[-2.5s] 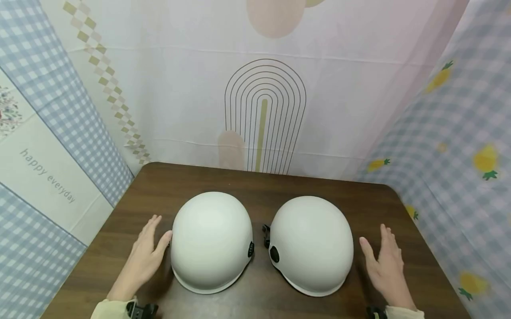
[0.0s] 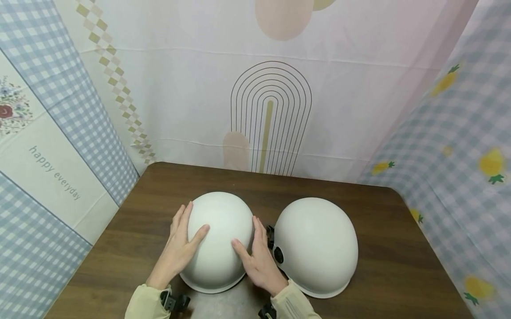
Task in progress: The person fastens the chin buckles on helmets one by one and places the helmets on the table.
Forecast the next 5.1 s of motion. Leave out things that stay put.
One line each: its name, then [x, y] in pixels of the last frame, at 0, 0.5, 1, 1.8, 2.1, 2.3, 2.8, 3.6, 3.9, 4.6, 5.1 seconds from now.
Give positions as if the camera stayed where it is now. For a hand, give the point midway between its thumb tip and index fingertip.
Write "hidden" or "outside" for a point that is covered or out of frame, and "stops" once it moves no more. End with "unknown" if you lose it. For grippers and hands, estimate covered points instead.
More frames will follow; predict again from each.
left hand: [201, 213] [198, 214] [197, 214] [195, 213] [194, 213] [194, 213] [192, 212] [189, 210] unknown

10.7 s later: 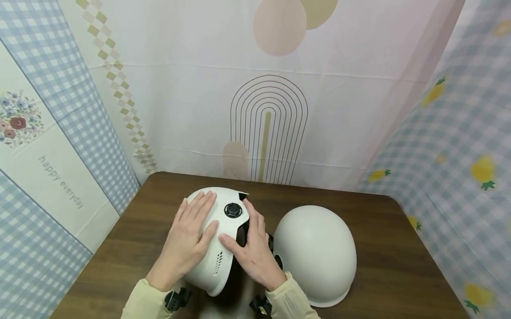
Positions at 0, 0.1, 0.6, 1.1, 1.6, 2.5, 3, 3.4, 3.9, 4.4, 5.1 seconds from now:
white helmet with chin strap: [212, 239] [212, 239] [210, 240] [207, 240] [205, 240] stops
left hand: [218, 208] [223, 210] [222, 214] [218, 214] [212, 213] [196, 213] [196, 214] [187, 214] [177, 221] [171, 226] [165, 233]
right hand: [236, 215] [237, 215] [243, 217] [239, 237] [227, 251] [222, 252] [225, 253] [227, 249] [228, 245] [233, 240] [231, 240]

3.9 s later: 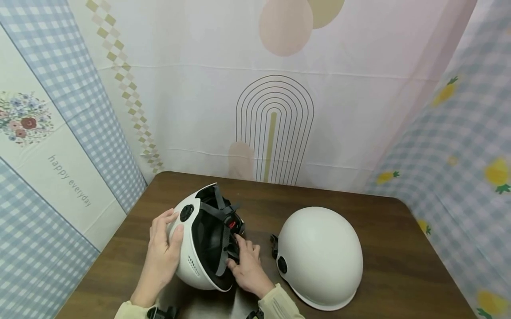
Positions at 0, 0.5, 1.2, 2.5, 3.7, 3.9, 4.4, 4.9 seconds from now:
left hand: [183, 220] [177, 225] [171, 232] [169, 233] [167, 242] [166, 237] [187, 216] [237, 224]
right hand: [233, 245] [237, 240] [236, 240] [244, 233] [246, 225] [246, 225] [246, 226] [243, 223]

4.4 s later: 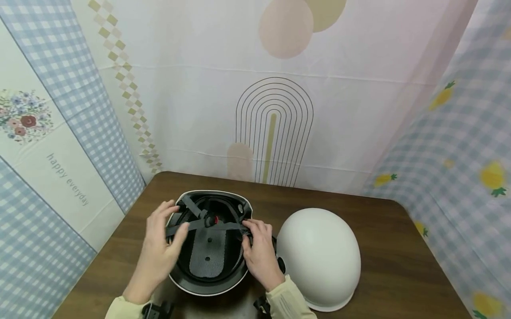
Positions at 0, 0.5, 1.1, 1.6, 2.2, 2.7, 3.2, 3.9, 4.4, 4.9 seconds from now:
white helmet with chin strap: [210, 243] [208, 240] [207, 241] [209, 241] [209, 239] [207, 236] [207, 234] [200, 238] stops
left hand: [186, 217] [236, 226] [236, 226] [225, 218] [233, 226] [215, 224] [213, 214] [219, 215] [199, 224] [193, 226]
right hand: [245, 228] [242, 225] [244, 221] [245, 222] [237, 215] [258, 201] [255, 203] [219, 230] [253, 210] [265, 204]

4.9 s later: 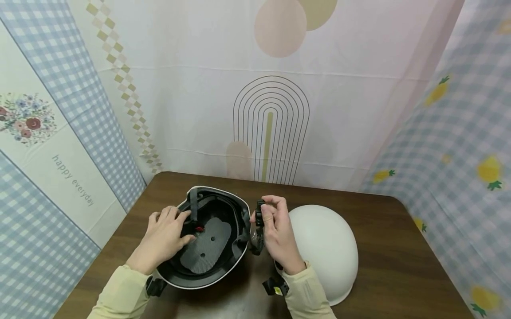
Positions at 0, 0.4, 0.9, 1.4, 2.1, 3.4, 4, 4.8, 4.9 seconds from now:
left hand: [194, 224] [191, 225] [195, 228] [203, 227] [193, 234] [210, 216] [213, 216] [214, 222] [215, 222]
right hand: [264, 201] [256, 203] [259, 199] [256, 203] [253, 208] [225, 222] stops

